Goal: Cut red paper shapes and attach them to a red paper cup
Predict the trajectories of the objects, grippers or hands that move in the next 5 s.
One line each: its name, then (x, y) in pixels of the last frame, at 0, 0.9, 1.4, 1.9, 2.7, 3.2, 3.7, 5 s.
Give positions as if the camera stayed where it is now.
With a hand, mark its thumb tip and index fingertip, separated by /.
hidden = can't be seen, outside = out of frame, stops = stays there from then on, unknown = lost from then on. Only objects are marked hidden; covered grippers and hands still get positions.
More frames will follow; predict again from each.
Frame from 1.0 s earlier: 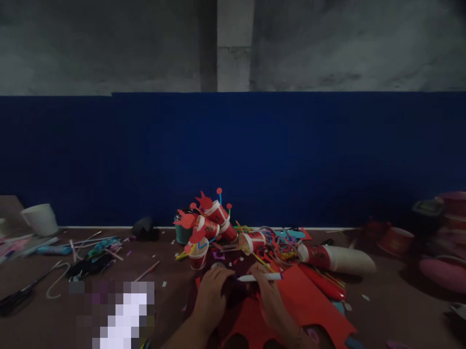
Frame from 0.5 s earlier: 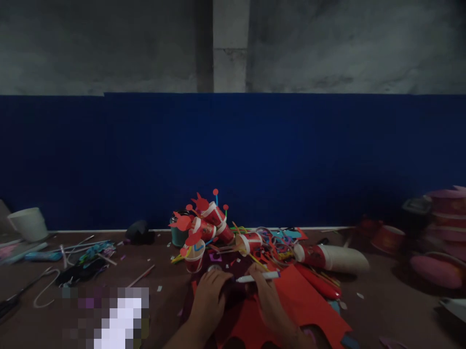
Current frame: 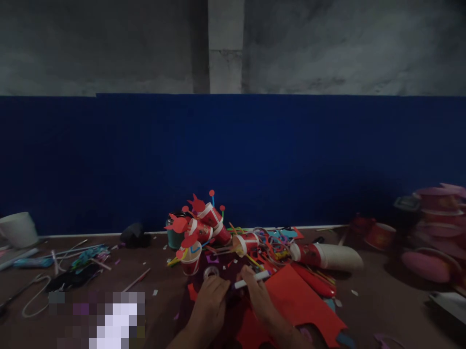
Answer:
white marker pen: (252, 279) (235, 278) stops
red paper sheet: (295, 302) (272, 316) (280, 328) (280, 332) (231, 236) (245, 247) (233, 244) (225, 241)
black-handled scissors: hidden hidden hidden hidden (279, 257) (268, 267) (256, 277) (249, 287)
left hand: (220, 292)/(233, 284) (245, 341)/(238, 307) (234, 334)/(248, 313) (234, 331)/(242, 320) (223, 261)/(220, 256) (236, 274)/(237, 268) (228, 268)/(226, 264) (225, 272)/(223, 265)
right hand: (242, 269)/(242, 284) (267, 271)/(260, 269) (275, 280)/(269, 277) (285, 291)/(271, 280) (268, 258)/(270, 255) unknown

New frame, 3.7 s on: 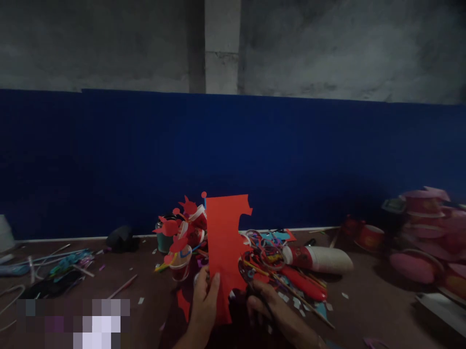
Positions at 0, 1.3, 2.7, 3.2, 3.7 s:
red paper sheet: (224, 247) (216, 245) (223, 253) (225, 255) (233, 251)
black-handled scissors: (248, 281) (239, 292) (242, 291) (242, 290) (247, 284)
left hand: (218, 272)/(217, 268) (216, 277)/(214, 269) (226, 278)/(227, 272) (229, 278)/(229, 271) (232, 279)/(235, 268)
right hand: (247, 296)/(247, 301) (234, 316)/(231, 312) (237, 303)/(241, 314) (236, 299)/(239, 306) (243, 297)/(236, 300)

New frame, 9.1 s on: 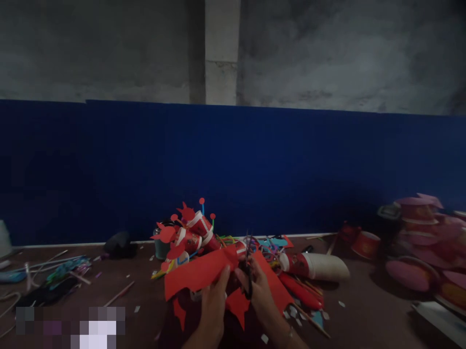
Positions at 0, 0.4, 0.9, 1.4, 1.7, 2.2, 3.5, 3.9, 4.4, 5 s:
red paper sheet: (202, 271) (201, 270) (202, 270) (202, 270) (202, 270) (200, 267) (197, 263) (198, 263) (197, 256) (196, 247)
black-handled scissors: (249, 271) (240, 281) (238, 282) (238, 283) (238, 282) (236, 282) stops
left hand: (225, 268)/(222, 264) (228, 265)/(227, 271) (226, 264)/(228, 269) (227, 266)/(228, 272) (227, 266)/(226, 268) (226, 262)/(225, 266) (223, 263)/(223, 271) (224, 265)/(223, 276) unknown
right hand: (235, 270)/(238, 264) (233, 286)/(228, 284) (227, 289)/(229, 292) (226, 290)/(229, 292) (225, 291)/(229, 293) (226, 288)/(233, 297) (223, 292)/(229, 298) stops

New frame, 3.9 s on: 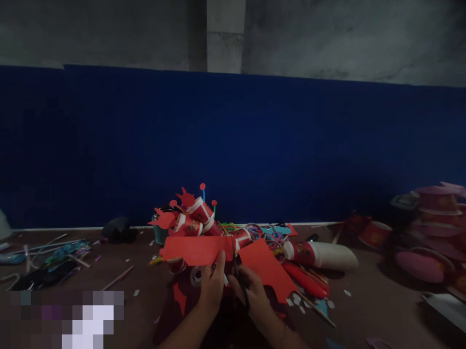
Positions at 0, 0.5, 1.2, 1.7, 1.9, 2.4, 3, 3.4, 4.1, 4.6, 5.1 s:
red paper sheet: (199, 249) (198, 242) (197, 233) (220, 221) (223, 220) (217, 225) (215, 219) (227, 226) (237, 226) (239, 229) (243, 233)
right hand: (225, 279)/(233, 285) (225, 279)/(232, 282) (223, 278)/(230, 282) (222, 285)/(228, 286) (220, 285)/(227, 288) (224, 281)/(229, 284) (222, 287)/(228, 287) (229, 280)/(231, 280) stops

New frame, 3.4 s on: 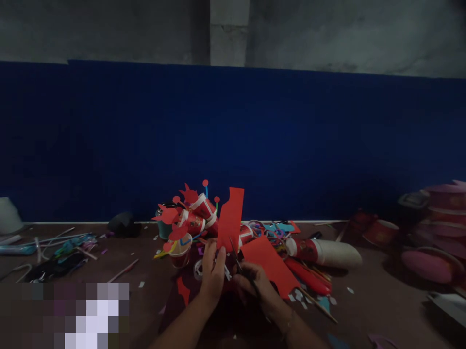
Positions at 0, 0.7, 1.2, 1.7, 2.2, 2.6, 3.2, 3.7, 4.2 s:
red paper sheet: (230, 222) (240, 223) (242, 225) (245, 229) (247, 232) (251, 239) (249, 236) stops
left hand: (224, 246)/(229, 247) (224, 244)/(226, 251) (222, 243)/(222, 255) (222, 245)/(222, 256) (222, 246)/(221, 249) (223, 246)/(226, 248) (224, 245)/(225, 256) stops

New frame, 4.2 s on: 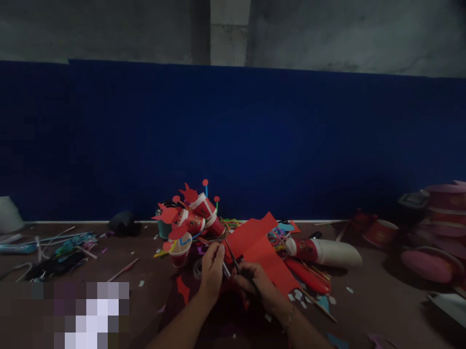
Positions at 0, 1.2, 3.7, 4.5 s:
red paper sheet: (249, 234) (254, 240) (187, 260) (202, 259)
left hand: (225, 245)/(224, 258) (223, 244)/(226, 253) (214, 245)/(218, 246) (229, 248)/(237, 259)
right hand: (231, 275)/(234, 281) (231, 275)/(234, 282) (230, 277)/(229, 272) (232, 276)/(230, 275)

